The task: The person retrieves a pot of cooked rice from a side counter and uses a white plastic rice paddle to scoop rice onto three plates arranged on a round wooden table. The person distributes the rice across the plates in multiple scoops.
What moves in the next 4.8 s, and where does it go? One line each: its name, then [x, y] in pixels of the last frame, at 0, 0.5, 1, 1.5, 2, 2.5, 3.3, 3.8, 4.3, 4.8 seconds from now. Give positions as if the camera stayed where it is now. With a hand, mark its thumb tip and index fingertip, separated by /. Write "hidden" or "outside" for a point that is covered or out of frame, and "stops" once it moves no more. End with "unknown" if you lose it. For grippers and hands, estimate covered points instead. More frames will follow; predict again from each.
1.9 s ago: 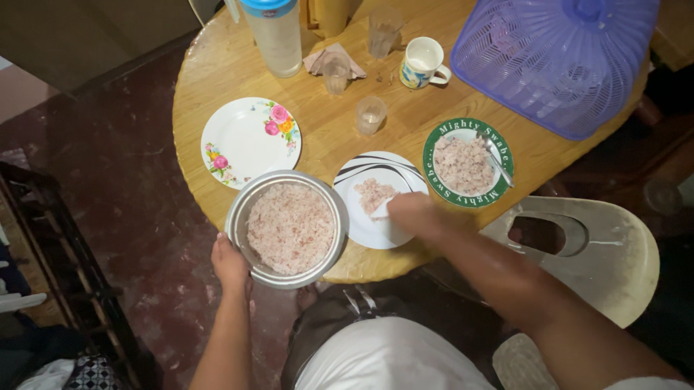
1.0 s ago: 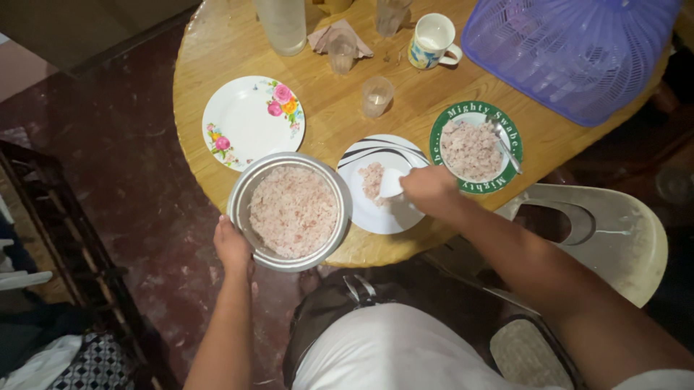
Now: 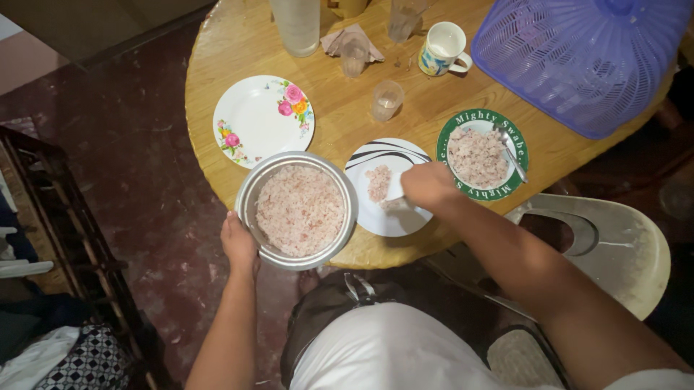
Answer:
metal pot of cooked rice: [297, 210] [297, 211] [297, 210] [296, 212] [297, 211] [303, 210] [312, 209] [311, 210] [311, 211] [302, 212]
white plastic rice paddle: [397, 203] [406, 190] [406, 197] [411, 192] [410, 183] [372, 182] [315, 192] [306, 199] [297, 213] [380, 197]
left hand: [231, 215]/[246, 211] [231, 214]/[246, 210] [230, 213]/[246, 210] [231, 214]/[247, 210] [230, 217]/[246, 213] [239, 217]/[251, 219] [249, 213]/[258, 211] [248, 214]/[258, 211] [248, 214]/[260, 214] [240, 217]/[248, 213]
right hand: [418, 200]/[417, 194] [426, 199]/[421, 193] [424, 204]/[425, 209] [425, 200]/[424, 196] [426, 196]/[427, 197] [396, 190]/[395, 194] [323, 191]/[332, 190] [307, 198]/[318, 201] [304, 207]/[316, 212] [399, 201]/[399, 201]

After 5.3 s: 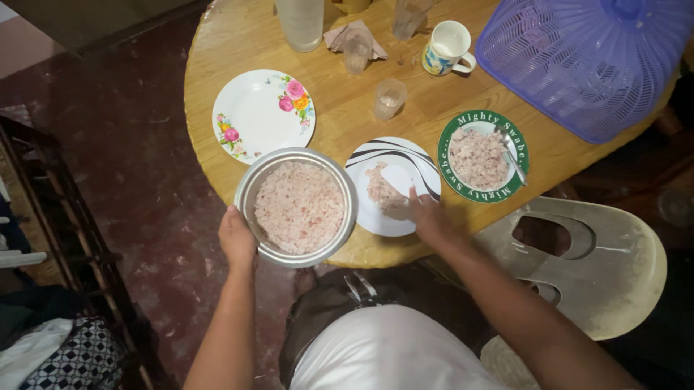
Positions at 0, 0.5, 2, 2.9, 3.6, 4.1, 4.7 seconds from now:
white plastic rice paddle: [400, 182] [400, 194] [406, 182] [394, 193] [412, 187] [390, 172] [329, 195]
right hand: [413, 200]/[418, 195] [417, 208]/[419, 210] [417, 187]/[423, 199] [414, 202]/[414, 200] [431, 196]/[427, 198] [417, 186]/[407, 182] [341, 198]/[350, 201]

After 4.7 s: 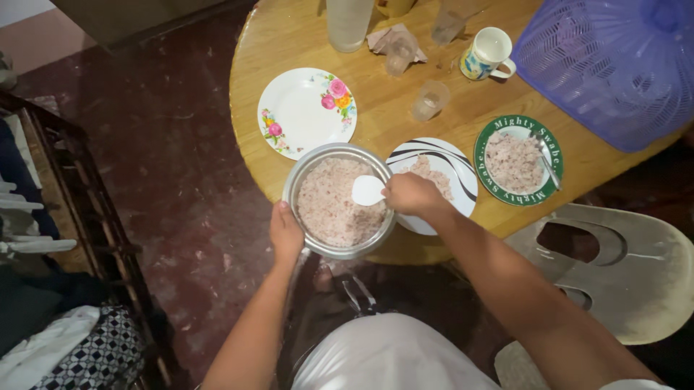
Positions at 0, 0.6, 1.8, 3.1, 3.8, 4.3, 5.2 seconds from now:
white plastic rice paddle: [371, 191] [357, 185] [457, 180] [394, 195] [351, 223] [345, 232] [357, 178]
left hand: [283, 204]/[288, 200] [282, 199]/[288, 195] [277, 196]/[286, 195] [284, 194]/[286, 190] [286, 191]/[295, 189] [290, 190]/[296, 189] [293, 194]/[300, 194]
right hand: [384, 194]/[390, 198] [363, 188]/[370, 198] [475, 196]/[470, 191] [414, 208]/[413, 210] [358, 223]/[368, 221] [347, 232]/[356, 236] [373, 170]/[376, 175]

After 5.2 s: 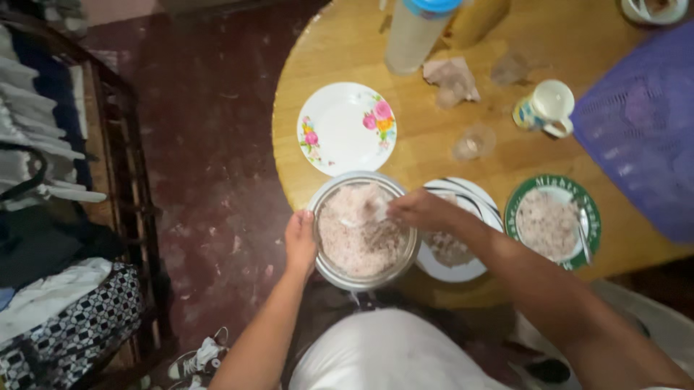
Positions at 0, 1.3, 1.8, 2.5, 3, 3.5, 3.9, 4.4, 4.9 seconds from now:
white plastic rice paddle: [374, 213] [384, 193] [383, 231] [363, 228] [354, 229] [353, 223] [375, 154] [371, 123] [361, 138]
right hand: [392, 211]/[394, 215] [409, 198]/[418, 206] [394, 242]/[409, 244] [366, 232]/[376, 234] [361, 240]/[366, 239] [370, 229]/[381, 235] [392, 151]/[405, 166] [387, 132]/[389, 127] [377, 149]/[380, 149]

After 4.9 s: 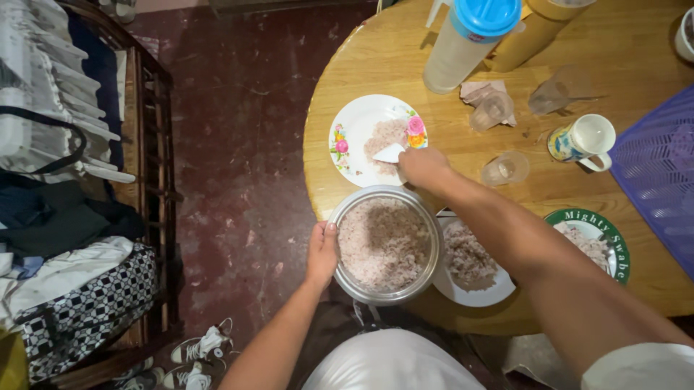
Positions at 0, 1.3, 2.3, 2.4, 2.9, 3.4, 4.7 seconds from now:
white plastic rice paddle: [391, 155] [394, 157] [385, 134] [385, 132] [380, 138] [368, 144] [392, 161]
right hand: [407, 168]/[410, 167] [415, 164]/[416, 164] [399, 129]/[403, 132] [399, 123]/[403, 126] [396, 130]/[398, 131] [381, 135]/[384, 136] [414, 171]/[415, 170]

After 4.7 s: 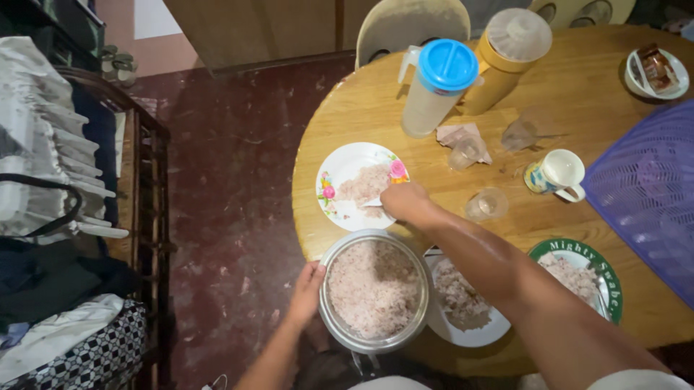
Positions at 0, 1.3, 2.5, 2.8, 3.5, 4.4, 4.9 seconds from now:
white plastic rice paddle: [374, 202] [386, 164] [370, 172] [374, 166] [376, 168] [396, 275] [384, 276]
left hand: [321, 267]/[327, 266] [324, 255]/[329, 258] [324, 254]/[329, 257] [325, 254]/[329, 258] [325, 254]/[330, 259] [321, 264]/[324, 259] [324, 265]/[325, 250]
right hand: [396, 209]/[397, 208] [401, 175]/[408, 168] [390, 179]/[391, 175] [397, 174]/[395, 172] [390, 184]/[393, 185] [411, 292]/[415, 296] [396, 294]/[400, 292]

